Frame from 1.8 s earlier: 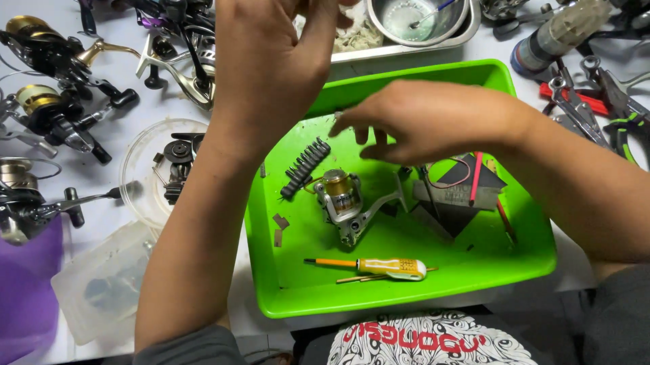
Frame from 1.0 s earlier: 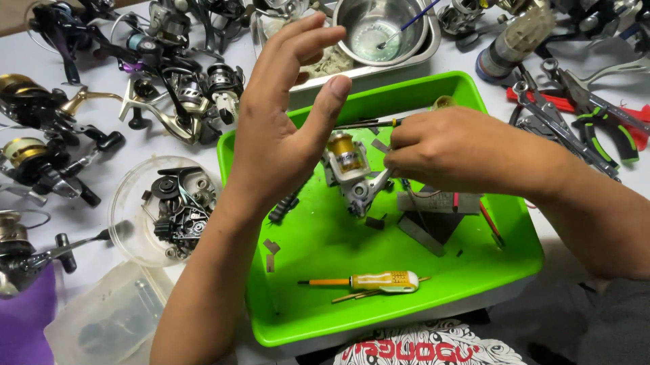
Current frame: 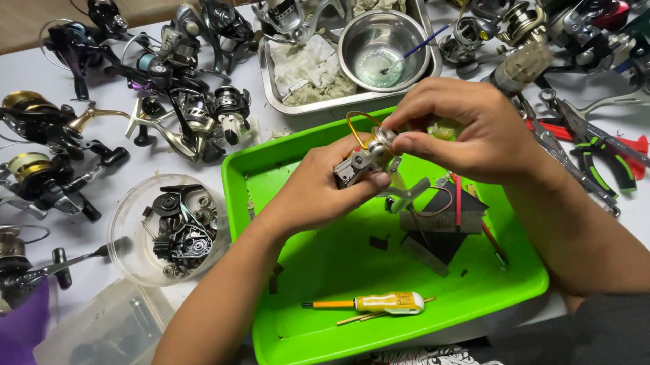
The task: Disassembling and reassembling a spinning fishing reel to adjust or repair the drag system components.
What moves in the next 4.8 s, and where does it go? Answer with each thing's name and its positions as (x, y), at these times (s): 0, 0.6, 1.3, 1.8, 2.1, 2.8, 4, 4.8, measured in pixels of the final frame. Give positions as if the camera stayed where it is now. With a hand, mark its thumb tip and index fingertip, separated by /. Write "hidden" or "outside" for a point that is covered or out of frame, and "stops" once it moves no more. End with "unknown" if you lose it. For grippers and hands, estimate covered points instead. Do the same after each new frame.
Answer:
silver spinning reel body with gold bail: (357, 170) (353, 165) (352, 162) (346, 158) (345, 155) (344, 152) stops
gold and silver reel spool: (381, 150) (380, 143) (380, 139) (373, 138) (375, 132) stops
left hand: (384, 180)/(389, 154) (377, 183)/(364, 158) (379, 175)/(357, 158) (373, 170)/(357, 158) (371, 163)/(363, 150) (372, 163)/(343, 145) (370, 160)/(353, 154) (369, 155)/(351, 155)
right hand: (395, 145)/(389, 125) (398, 131)/(389, 125) (398, 136)/(388, 129) (395, 133)/(384, 123) (392, 132)/(390, 116) (393, 129)/(386, 114) (396, 126)/(392, 121) (400, 118)/(396, 123)

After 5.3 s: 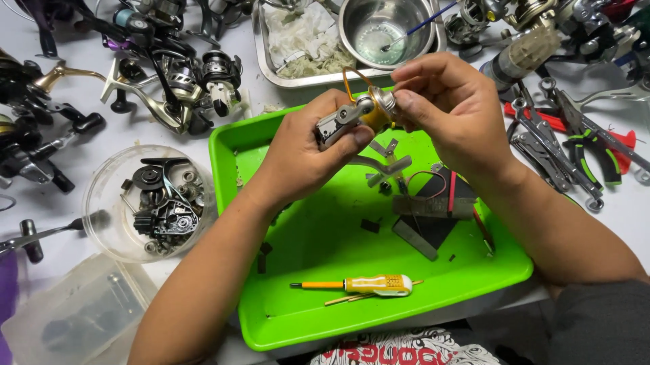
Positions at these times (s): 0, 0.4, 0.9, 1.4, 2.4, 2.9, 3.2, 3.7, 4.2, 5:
silver spinning reel body with gold bail: (342, 126) (345, 129) (344, 127) (344, 126) (341, 129) (336, 116) (294, 81) (303, 88) (323, 83) (347, 122)
gold and silver reel spool: (380, 108) (379, 108) (380, 106) (381, 110) (383, 106) (443, 69) (375, 192) (343, 242) stops
small round toothed spool washer: hidden hidden hidden hidden hidden hidden hidden (296, 65) (323, 78) (356, 122)
left hand: (369, 132)/(347, 133) (376, 146)/(345, 120) (375, 137)/(347, 126) (374, 140)/(355, 134) (378, 143)/(368, 112) (356, 127)/(356, 93) (298, 84)/(303, 59) (274, 79)/(307, 48) (338, 111)/(315, 45) (373, 158)/(354, 80)
right hand: (397, 97)/(397, 79) (395, 102)/(392, 90) (397, 103)/(396, 86) (402, 100)/(397, 90) (400, 122)/(388, 76) (461, 72)/(457, 26) (388, 207)/(363, 169) (359, 260)/(317, 238) (457, 124)/(448, 65) (513, 85)/(492, 101)

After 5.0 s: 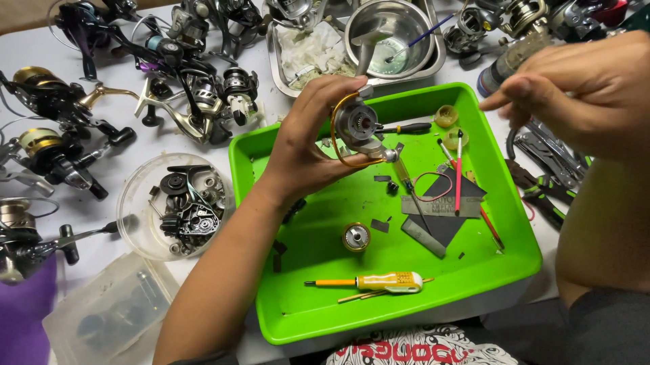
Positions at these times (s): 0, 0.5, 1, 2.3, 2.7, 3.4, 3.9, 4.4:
silver spinning reel body with gold bail: (355, 124) (353, 122) (341, 116) (362, 134) (363, 136) (356, 130) (322, 96) (346, 115)
small round toothed spool washer: (364, 123) (363, 122) (350, 113) hidden hidden (406, 121) (380, 167) (358, 206)
left hand: (380, 155)/(360, 85) (379, 153)/(354, 83) (370, 145)/(341, 75) (383, 148)/(376, 97) (380, 144)/(377, 98) (374, 138)/(366, 87) (357, 119)/(304, 55) (371, 138)/(346, 76)
right hand: (502, 83)/(486, 99) (450, 156)/(422, 134) (420, 171)/(399, 163) (387, 141)/(397, 123) (374, 139)/(396, 135) (402, 124)/(410, 116) (378, 199)/(384, 191) (407, 106)/(418, 89)

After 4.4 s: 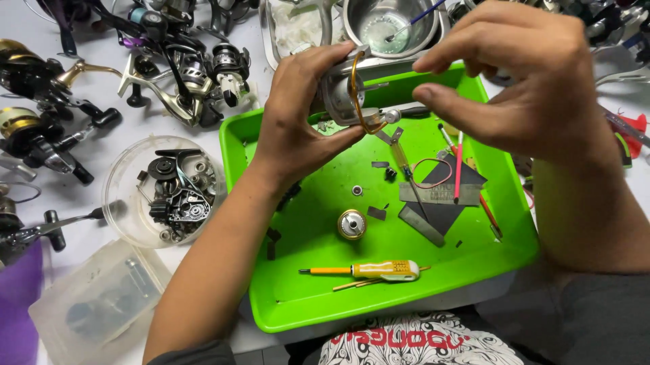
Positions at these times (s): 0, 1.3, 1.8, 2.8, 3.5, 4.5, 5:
silver spinning reel body with gold bail: (345, 93) (355, 102) (355, 101) (357, 98) (356, 99) (360, 103) (357, 99)
left hand: (371, 119)/(345, 49) (377, 127)/(360, 59) (382, 128)/(361, 57) (381, 127)/(362, 56) (380, 128)/(363, 56) (383, 135)/(371, 61) (381, 133)/(365, 54)
right hand: (411, 82)/(424, 64) (398, 84)/(401, 90) (398, 83)/(401, 87) (402, 81)/(405, 82) (398, 79)/(405, 87) (401, 84)/(409, 92) (425, 73)/(440, 67)

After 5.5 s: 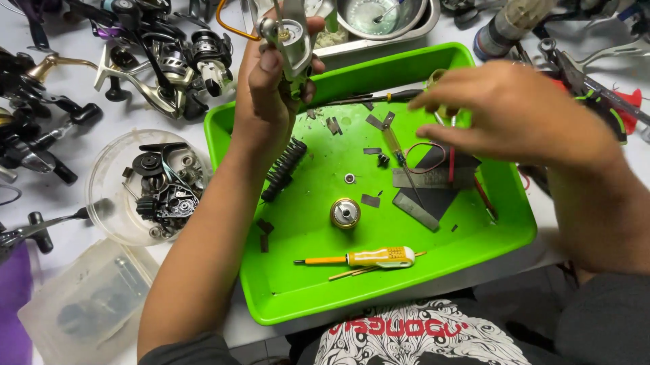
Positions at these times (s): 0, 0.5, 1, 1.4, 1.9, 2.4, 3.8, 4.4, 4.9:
silver spinning reel body with gold bail: (288, 46) (306, 60) (310, 66) (309, 71) (318, 77) (319, 87) (334, 112) (328, 104) (326, 105)
steel ring wrench: (580, 134) (580, 134) (580, 134) (580, 134) (622, 5) outside (402, 89) (395, 89) (395, 92)
left hand: (282, 54)/(300, 18) (324, 86)/(305, 25) (343, 93)/(312, 20) (339, 96)/(314, 28) (355, 105)/(329, 35) (356, 116)/(326, 56) (364, 147)/(362, 71) (367, 120)/(338, 66) (363, 110)/(333, 69)
right hand: (425, 125)/(420, 97) (470, 86)/(456, 64) (552, 112)/(557, 99) (565, 120)/(561, 102) (611, 49)/(610, 34) (482, 28)/outside (409, 98)/(397, 82) (398, 99)/(386, 85) (396, 102)/(385, 87)

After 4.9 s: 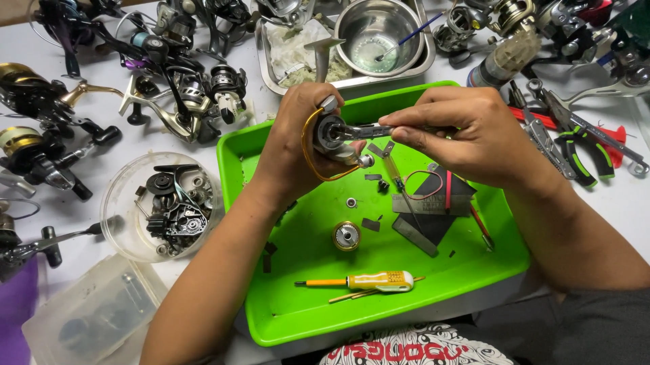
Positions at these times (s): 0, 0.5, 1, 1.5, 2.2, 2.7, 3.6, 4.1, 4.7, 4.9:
silver spinning reel body with gold bail: (330, 135) (331, 142) (333, 147) (333, 141) (319, 126) (335, 138) (331, 130) (331, 127) (351, 151) (351, 151)
steel ring wrench: (392, 130) (391, 134) (393, 139) (393, 133) (381, 131) (394, 134) (390, 129) (394, 127) (408, 139) (410, 139)
left hand: (364, 140)/(338, 105) (357, 145)/(340, 118) (365, 158)/(345, 128) (358, 143)/(341, 120) (359, 130)/(319, 103) (368, 151)/(356, 98) (361, 134)/(344, 83) (362, 137)/(334, 85) (365, 190)/(376, 115) (362, 192)/(376, 116)
right hand: (394, 134)/(384, 121) (395, 138)/(384, 123) (400, 146)/(388, 126) (397, 139)/(387, 121) (393, 144)/(378, 117) (402, 136)/(392, 124) (394, 136)/(385, 126) (399, 132)/(392, 122) (415, 142)/(401, 129) (416, 140)/(398, 126)

